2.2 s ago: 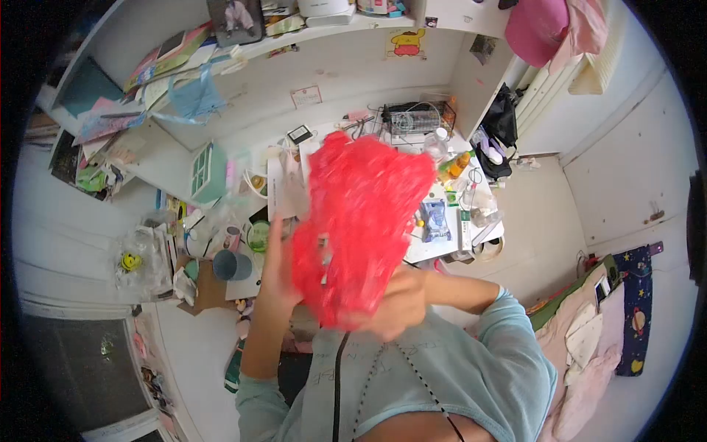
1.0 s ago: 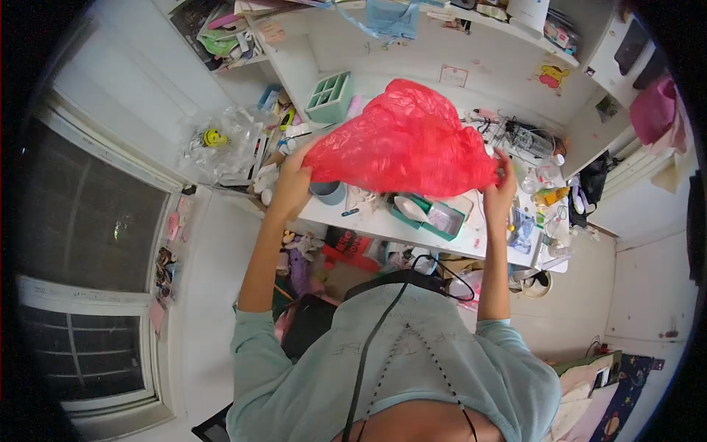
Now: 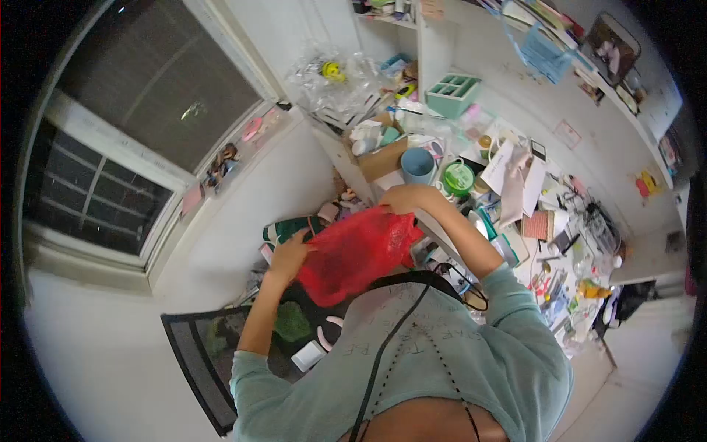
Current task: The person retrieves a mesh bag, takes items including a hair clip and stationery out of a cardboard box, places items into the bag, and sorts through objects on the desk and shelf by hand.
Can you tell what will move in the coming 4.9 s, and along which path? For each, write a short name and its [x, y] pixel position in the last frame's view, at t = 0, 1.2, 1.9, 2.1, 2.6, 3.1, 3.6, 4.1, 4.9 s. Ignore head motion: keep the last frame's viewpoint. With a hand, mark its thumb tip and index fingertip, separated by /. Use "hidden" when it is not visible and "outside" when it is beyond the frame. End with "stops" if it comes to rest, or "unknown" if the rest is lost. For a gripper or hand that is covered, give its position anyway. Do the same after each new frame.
red plastic bag: [353, 254] [341, 290] [302, 251] [306, 251] [308, 246] [311, 250] [304, 246] [285, 200] [285, 131]
pink bottle with white cap: hidden hidden [408, 82] [408, 82] [408, 82] [412, 88] [412, 92] [372, 47] [275, 113]
left hand: [303, 257]/[312, 250] [333, 293]/[316, 281] [306, 256]/[292, 249] [311, 257]/[297, 252] [309, 248]/[296, 242] [314, 250]/[300, 246] [299, 235]/[286, 234] [278, 177]/[265, 172] [270, 141]/[252, 130]
right hand: [388, 208]/[380, 205] [409, 202]/[400, 198] [402, 117]/[398, 107] [398, 121]/[396, 111] [408, 113]/[408, 107] [406, 105]/[410, 103] [420, 87]/[424, 87] [401, 37]/[402, 41] [288, 132]/[281, 129]

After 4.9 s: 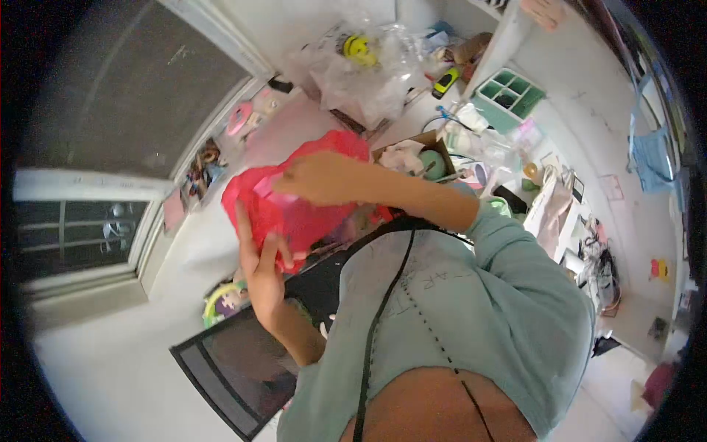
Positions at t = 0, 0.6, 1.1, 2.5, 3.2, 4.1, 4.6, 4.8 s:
red plastic bag: [296, 208] [318, 210] [333, 215] [326, 213] [334, 212] [336, 206] [331, 231] [327, 232]
yellow and black utility knife: [445, 82] [445, 82] [447, 86] [445, 109] stops
long brown cardboard box: [473, 52] [473, 52] [473, 52] [477, 52] [475, 55] [465, 38] [449, 28] [455, 45]
bunch of packaged pens and stationery: hidden hidden hidden hidden hidden hidden [458, 25] [465, 42]
purple pen and white panda item bunch: hidden hidden hidden hidden hidden hidden [446, 26] [450, 42]
left hand: [276, 236]/[241, 201] [289, 232]/[271, 215] [302, 234]/[285, 216] [299, 234]/[283, 221] [301, 234]/[288, 220] [305, 234]/[290, 218] [301, 242]/[287, 224] [301, 240]/[287, 224]
right hand: [298, 190]/[286, 181] [441, 91]/[440, 84] [447, 94]/[444, 78] [475, 65]/[466, 63] [471, 62]/[465, 61] [444, 60]/[451, 59] [437, 62]/[443, 54] [446, 86]/[449, 77]

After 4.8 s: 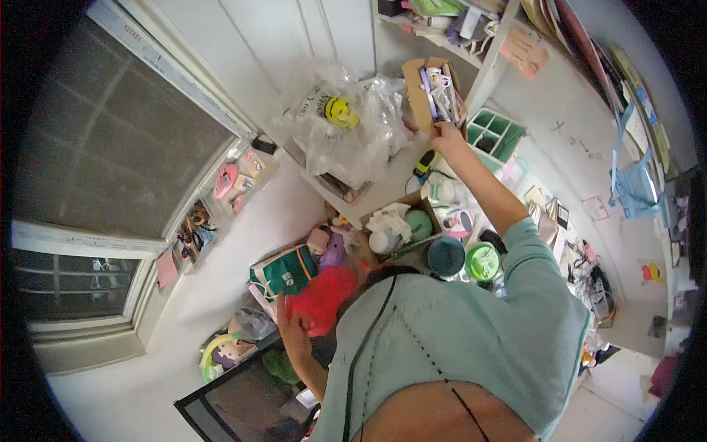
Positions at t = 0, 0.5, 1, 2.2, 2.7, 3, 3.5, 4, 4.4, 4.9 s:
red plastic bag: [321, 299] [356, 297] hidden [437, 372] [443, 378] [442, 379] [444, 370] [444, 366] [442, 368] [446, 379]
long brown cardboard box: [434, 95] [506, 215] [466, 346] [485, 364] [491, 377] [493, 379] [491, 370] stops
bunch of packaged pens and stationery: [444, 91] [534, 226] [498, 357] [508, 383] [517, 405] [518, 402] [520, 399] [531, 411] [541, 421] [560, 428]
purple pen and white panda item bunch: [430, 93] [492, 202] [447, 331] [464, 343] [475, 356] [478, 356] [478, 347] [480, 347] [486, 347] [479, 345]
left hand: [298, 309]/[282, 293] [329, 306]/[320, 286] [439, 360]/[437, 343] [469, 360]/[470, 358] [476, 375]/[475, 370] [478, 374]/[476, 372] [478, 365]/[476, 361] [480, 360]/[482, 356] [479, 363]/[479, 355] [468, 364]/[468, 355]
right hand: [427, 140]/[430, 129] [506, 247]/[503, 242] [477, 352]/[475, 327] [490, 353]/[502, 339] [486, 366]/[504, 337] [489, 363]/[504, 333] [491, 360]/[509, 332] [510, 359]/[529, 335] [524, 361]/[543, 339] [572, 365]/[581, 349]

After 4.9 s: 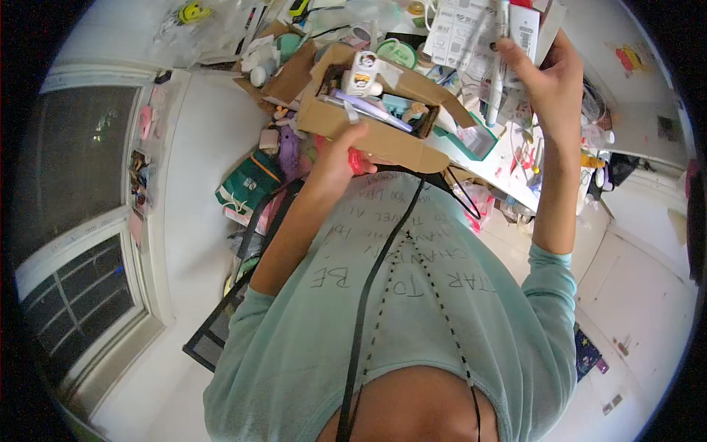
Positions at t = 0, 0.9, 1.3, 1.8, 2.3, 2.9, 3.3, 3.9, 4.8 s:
red plastic bag: [351, 159] [373, 198] [387, 210] [423, 224] [428, 230] [434, 227] [435, 229] [432, 232] [443, 233]
long brown cardboard box: [379, 108] [386, 151] [401, 163] [441, 185] [451, 185] [453, 182] [452, 183] [449, 181] [468, 182]
bunch of packaged pens and stationery: [486, 42] [506, 149] stops
purple pen and white panda item bunch: [368, 97] [389, 146] [408, 159] [433, 177] [462, 199] [477, 202] [475, 198] [461, 189] [471, 185]
light blue patterned trinket: [398, 106] [407, 147] [415, 160] hidden hidden hidden hidden hidden hidden
left hand: [362, 124]/[369, 122] [370, 163]/[376, 162] [385, 177]/[388, 176] [433, 196]/[434, 193] [437, 202]/[439, 204] [441, 202]/[445, 198] [443, 204]/[447, 202] [445, 207]/[448, 218] [458, 209]/[451, 220]
right hand: [504, 43]/[510, 30] [505, 142]/[511, 146] [505, 136]/[521, 136] [446, 198]/[443, 175] [447, 194]/[455, 167] [456, 204]/[467, 184] [456, 207]/[459, 177] [459, 187]/[451, 174] [455, 182]/[446, 167]

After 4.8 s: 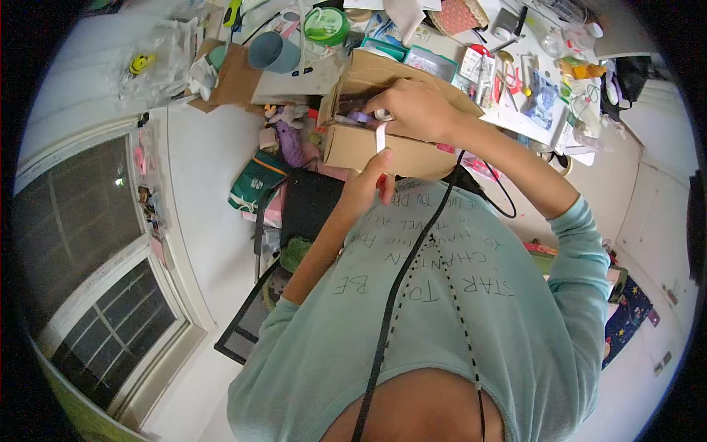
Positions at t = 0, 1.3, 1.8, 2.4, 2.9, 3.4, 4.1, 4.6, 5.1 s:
red plastic bag: [382, 183] [447, 123] [446, 120] [388, 166] [389, 161] [390, 157] hidden hidden hidden
long brown cardboard box: [395, 116] [380, 107] [377, 104] [396, 106] [399, 127] [401, 106] [403, 117] [413, 123] [407, 119]
purple pen and white panda item bunch: [370, 116] [517, 80] [520, 82] [520, 82] [520, 82] [520, 82] hidden hidden hidden
light blue patterned trinket: hidden [393, 100] [393, 99] [401, 115] [408, 129] [421, 100] [501, 63] stops
bunch of hair ties and a pen: hidden [344, 95] [343, 93] [364, 89] [368, 113] [368, 95] [375, 100] [399, 107] [393, 111]
left hand: [389, 151]/[393, 167] [367, 129]/[380, 145] [366, 124]/[380, 137] [388, 129]/[397, 143] [395, 161]/[400, 173] [392, 126]/[401, 143] [393, 142]/[394, 164] [408, 155]/[396, 179] [403, 153]/[392, 179]
right hand: [384, 122]/[370, 109] [514, 66]/[511, 69] [512, 62]/[519, 61] [420, 111]/[400, 89] [436, 135]/[415, 118] [439, 115]/[432, 87] [506, 66]/[518, 63] [421, 125]/[397, 106] [418, 123]/[403, 113]

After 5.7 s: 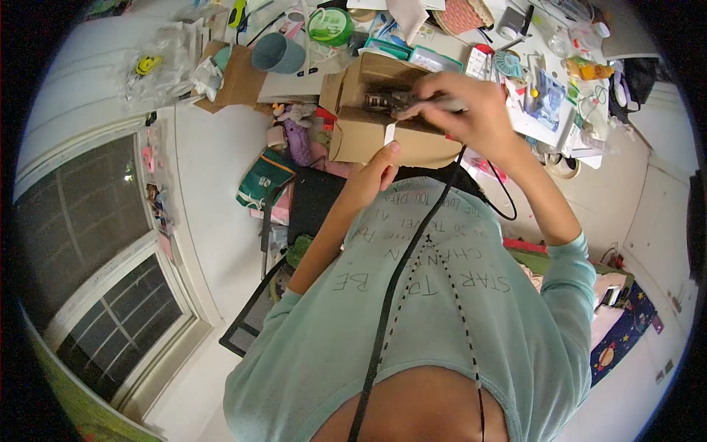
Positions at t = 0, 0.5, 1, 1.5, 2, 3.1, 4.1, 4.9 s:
red plastic bag: hidden hidden [449, 131] [452, 132] [454, 127] [462, 144] hidden hidden
long brown cardboard box: [395, 113] [389, 113] [383, 115] [388, 115] [387, 112] [399, 124] [407, 123] [387, 128]
bunch of hair ties and a pen: [429, 105] [591, 52] [534, 86] [533, 80] stops
gold claw hair clip: [384, 101] [388, 101] [386, 101] [392, 101] [393, 100] [409, 117] stops
left hand: [394, 142]/[384, 176] [384, 140]/[376, 175] [377, 141]/[381, 162] [380, 139]/[385, 155] [382, 137]/[386, 151] [389, 146]/[395, 159] [400, 147]/[397, 172] [399, 158]/[396, 165]
right hand: [431, 105]/[429, 86] [604, 66]/[601, 63] [535, 71]/[529, 72] [542, 72]/[537, 72] [552, 105]/[549, 105] [512, 115]/[522, 98] [488, 124]/[479, 114] [428, 135]/[421, 121]

